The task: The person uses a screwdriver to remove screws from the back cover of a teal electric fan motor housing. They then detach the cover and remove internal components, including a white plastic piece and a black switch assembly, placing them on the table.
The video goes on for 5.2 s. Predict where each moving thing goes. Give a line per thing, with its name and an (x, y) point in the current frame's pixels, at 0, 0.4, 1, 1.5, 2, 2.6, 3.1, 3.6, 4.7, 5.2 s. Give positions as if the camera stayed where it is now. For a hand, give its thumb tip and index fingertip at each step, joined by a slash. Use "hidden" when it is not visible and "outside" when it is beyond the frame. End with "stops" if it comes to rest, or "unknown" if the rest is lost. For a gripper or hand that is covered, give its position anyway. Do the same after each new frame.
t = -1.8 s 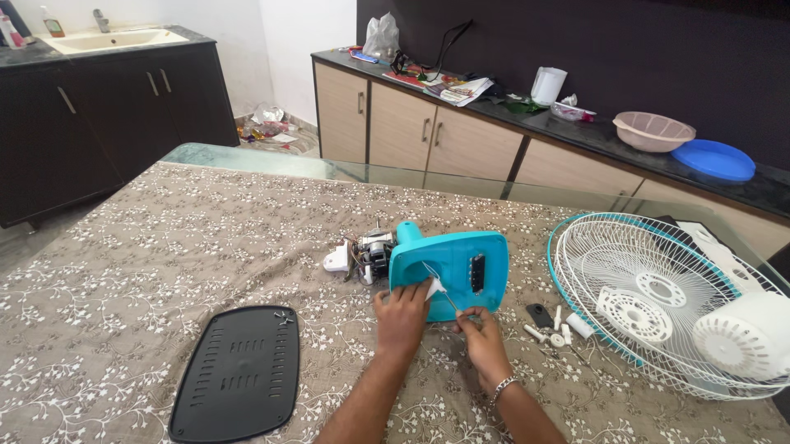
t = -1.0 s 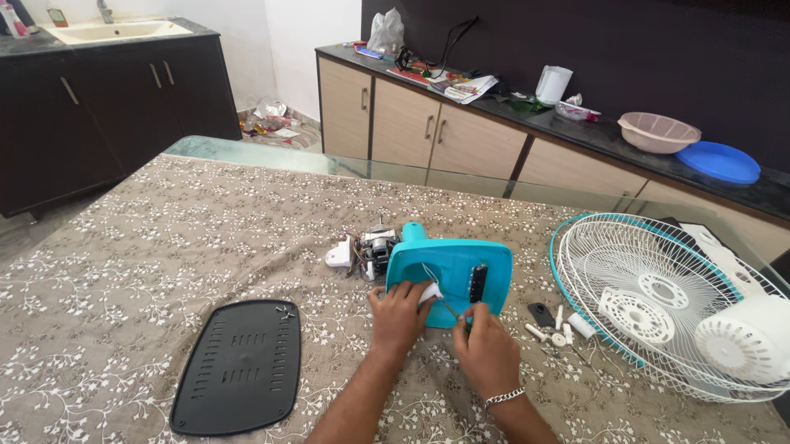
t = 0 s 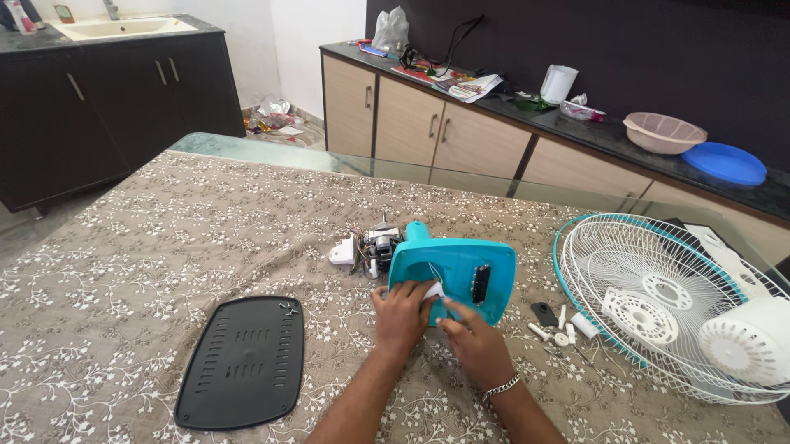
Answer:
green-handled screwdriver: (452, 314) (445, 314) (442, 314) (443, 312) (443, 316) (444, 317) (454, 308) (458, 309) (462, 310) (470, 313)
left hand: (433, 298)/(432, 281) (431, 296)/(431, 280) (431, 296)/(431, 280) (431, 297)/(431, 280) (431, 297)/(431, 280) (431, 297)/(430, 280) (432, 298)/(431, 281) (428, 298)/(432, 283) (434, 304)/(441, 287) (439, 306)/(446, 289)
right hand: (445, 331)/(444, 321) (442, 336)/(442, 331) (446, 335)/(434, 326) (450, 341)/(439, 328) (441, 346)/(435, 334) (437, 343)/(432, 336) (443, 313)/(453, 306) (438, 309)/(444, 295) (442, 307)/(445, 300) (448, 310)/(450, 310)

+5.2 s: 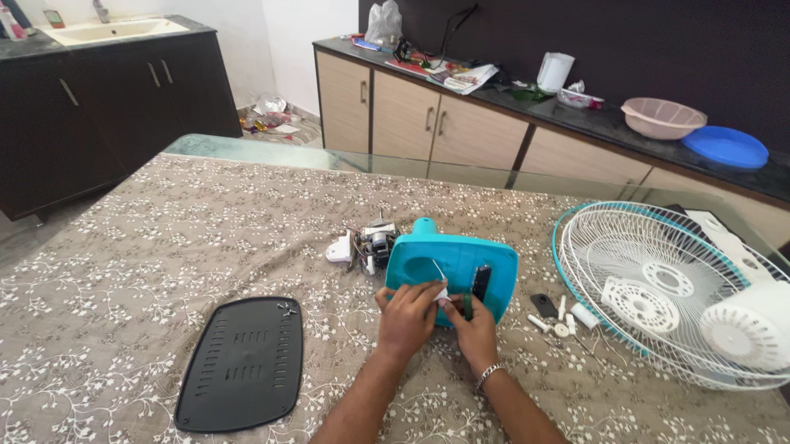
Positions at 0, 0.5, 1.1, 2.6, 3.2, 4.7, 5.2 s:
green-handled screwdriver: (467, 306) (460, 308) (440, 311) (459, 305) (478, 313) (535, 298) (511, 277)
white cylindrical capacitor with wires: (441, 295) (435, 297) hidden (504, 356) stops
left hand: (434, 300)/(441, 283) (437, 303)/(439, 283) (428, 341)/(422, 325) (283, 332)/(287, 316) (389, 295)/(378, 272) (423, 264)/(407, 237) (474, 279)/(475, 259)
right hand: (444, 303)/(447, 303) (445, 304)/(450, 296) (424, 306)/(426, 301) (450, 308)/(443, 306) (470, 323)/(471, 313) (537, 286)/(514, 290) (503, 277)/(509, 270)

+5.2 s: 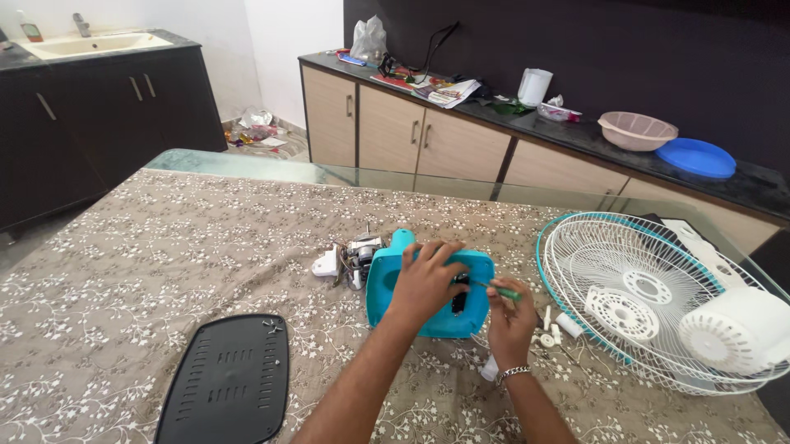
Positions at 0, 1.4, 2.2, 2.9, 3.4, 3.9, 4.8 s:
green-handled screwdriver: (499, 290) (467, 295) (477, 293) stops
right hand: (491, 290)/(496, 283) (471, 306)/(481, 291) (482, 310)/(478, 301) (480, 313)/(474, 303) (480, 316)/(475, 302) (479, 314)/(478, 299) (476, 315)/(472, 302)

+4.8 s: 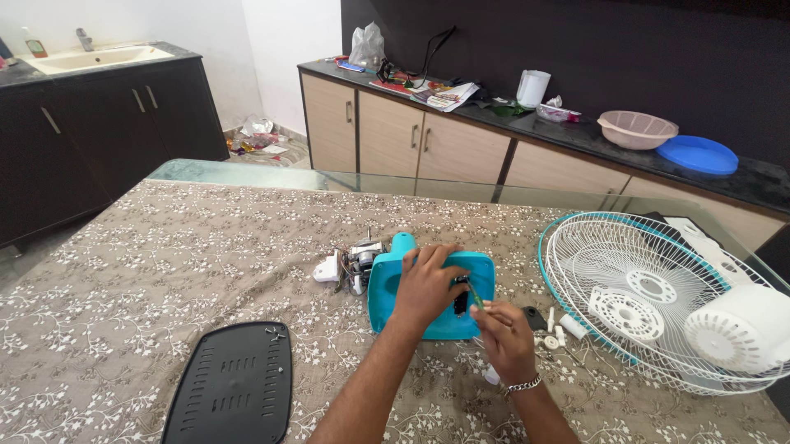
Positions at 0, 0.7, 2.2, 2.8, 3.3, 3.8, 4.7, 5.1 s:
green-handled screwdriver: (476, 298) (476, 302) (511, 308) (494, 311) (490, 312) (477, 314) stops
small metal screw: hidden hidden hidden hidden hidden (465, 283) (285, 360) (282, 364)
left hand: (465, 290)/(464, 275) (464, 289)/(463, 275) (461, 283)/(464, 280) (455, 281)/(464, 281) (458, 282)/(463, 281) (466, 283)/(459, 275) (286, 362)/(276, 359) (288, 357)/(271, 365)
right hand: (477, 318)/(471, 306) (469, 321)/(472, 310) (507, 309)/(521, 294) (489, 311)/(494, 292) (482, 310)/(485, 290) (469, 312)/(473, 297) stops

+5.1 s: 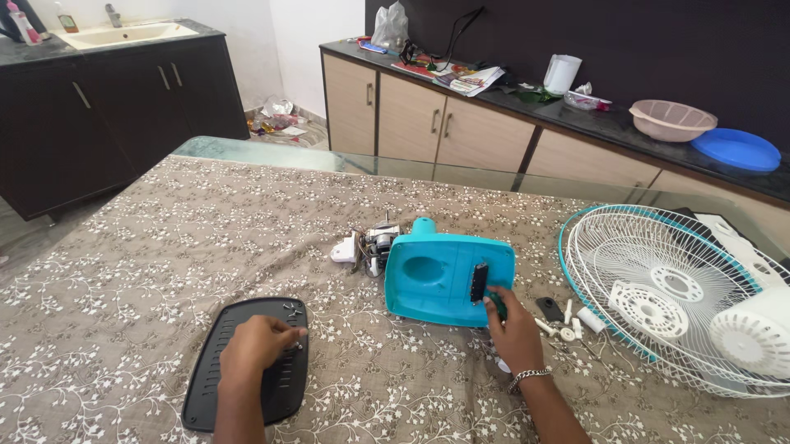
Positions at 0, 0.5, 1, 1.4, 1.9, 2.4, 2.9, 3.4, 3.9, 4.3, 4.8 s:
green-handled screwdriver: (497, 305) (527, 295) (527, 304) (485, 333) (489, 335) (482, 345) (482, 340) (484, 338) (492, 335) (490, 335) (491, 325)
left hand: (307, 332)/(290, 338) (417, 286)/(410, 271) (479, 297)/(467, 276) (479, 298)/(471, 287) (471, 296)/(469, 285) (477, 297)/(470, 289) stops
right hand: (486, 301)/(490, 290) (517, 290)/(516, 284) (535, 295)/(521, 294) (491, 327)/(475, 320) (493, 335)/(484, 323) (485, 336)/(474, 343) (488, 330)/(474, 336) (491, 328)/(476, 333) (491, 323)/(478, 330) (491, 325)/(477, 326) (485, 325)/(488, 322)

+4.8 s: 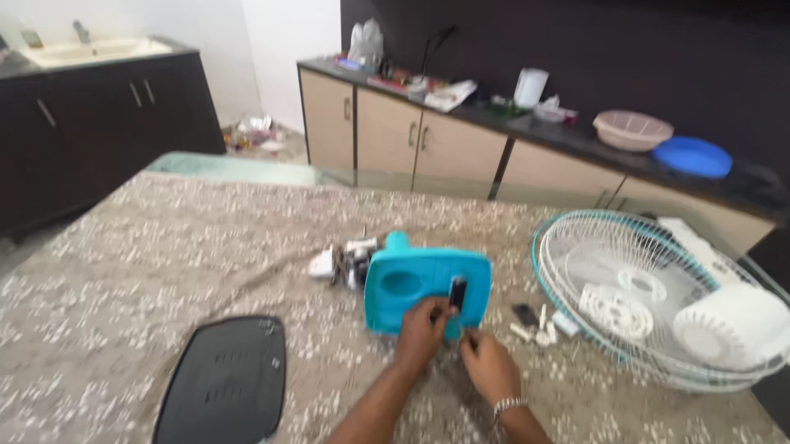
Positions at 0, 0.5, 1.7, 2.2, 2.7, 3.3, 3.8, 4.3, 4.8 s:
green-handled screwdriver: (468, 337) (467, 331) (465, 353) (465, 351) (470, 335) (465, 335) (463, 351) stops

